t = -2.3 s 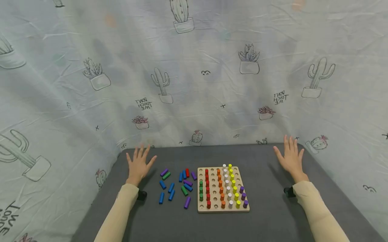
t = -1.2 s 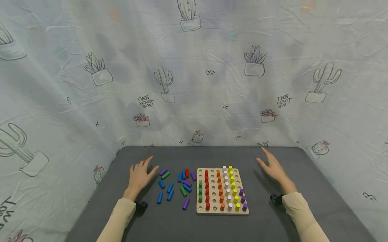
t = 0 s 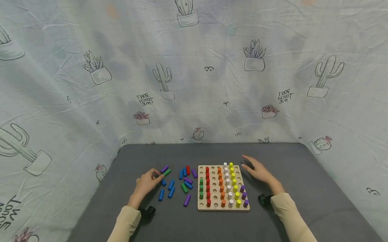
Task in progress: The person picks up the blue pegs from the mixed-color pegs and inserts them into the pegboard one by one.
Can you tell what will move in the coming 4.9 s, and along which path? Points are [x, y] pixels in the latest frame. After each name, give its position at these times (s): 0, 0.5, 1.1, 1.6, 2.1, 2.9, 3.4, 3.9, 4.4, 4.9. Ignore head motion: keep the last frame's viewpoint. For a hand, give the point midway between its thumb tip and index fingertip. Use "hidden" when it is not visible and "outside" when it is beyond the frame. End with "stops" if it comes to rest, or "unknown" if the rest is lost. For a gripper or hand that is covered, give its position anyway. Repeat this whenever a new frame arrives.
blue cylindrical peg: [164, 183] [164, 184] [164, 184] [166, 182] [169, 177] [177, 170] [183, 167] [190, 165] [195, 164] [198, 162]
left hand: [158, 177] [161, 179] [161, 179] [162, 178] [166, 174] [176, 171] [182, 169] [190, 168] [194, 166] [197, 163]
right hand: [242, 162] [237, 168] [236, 171] stops

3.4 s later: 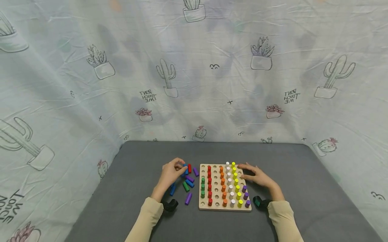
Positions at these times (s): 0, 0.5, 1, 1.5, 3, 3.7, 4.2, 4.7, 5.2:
blue cylindrical peg: [186, 165] [193, 164] [197, 162] [200, 161] [211, 159] [212, 161] stops
left hand: [184, 167] [192, 166] [197, 164] [199, 162] [210, 160] [211, 162] stops

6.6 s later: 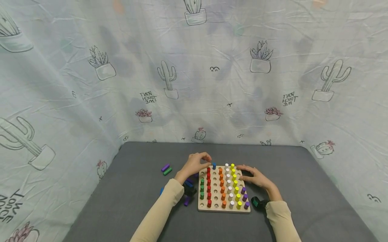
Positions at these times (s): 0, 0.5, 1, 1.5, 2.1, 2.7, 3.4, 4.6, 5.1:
blue cylindrical peg: hidden hidden hidden [182, 177] [182, 177] [182, 176] [182, 172] [182, 168] [184, 166]
left hand: [209, 163] [205, 164] [195, 166] [188, 167] [184, 170] [181, 173] [181, 173] [181, 169] [183, 167]

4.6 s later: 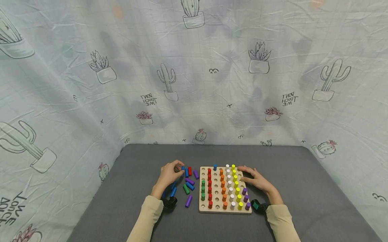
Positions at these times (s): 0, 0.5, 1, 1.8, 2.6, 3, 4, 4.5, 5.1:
blue cylindrical peg: [182, 169] [184, 166] [187, 166] [190, 164] [200, 164] [204, 165] [210, 165] [213, 169] [214, 170]
left hand: [182, 170] [184, 168] [186, 168] [189, 165] [199, 165] [203, 166] [210, 166] [213, 169] [214, 171]

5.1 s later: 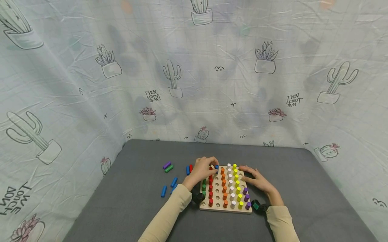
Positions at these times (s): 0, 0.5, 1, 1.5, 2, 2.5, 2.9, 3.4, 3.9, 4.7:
left hand: [216, 169] [217, 170] [217, 170] [215, 169] [211, 167] [204, 165] [199, 164] [192, 164] [189, 166] [187, 168]

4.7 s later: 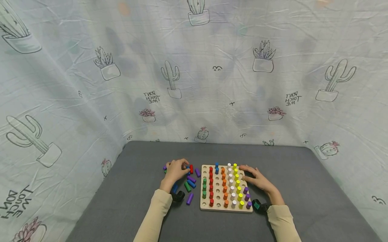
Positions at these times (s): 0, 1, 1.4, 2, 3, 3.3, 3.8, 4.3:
blue cylindrical peg: [188, 169] [187, 168] [187, 168] [188, 166] [194, 164] [199, 165] [208, 167] [213, 169]
left hand: [187, 168] [186, 169] [186, 169] [187, 168] [194, 165] [199, 165] [207, 168] [213, 170]

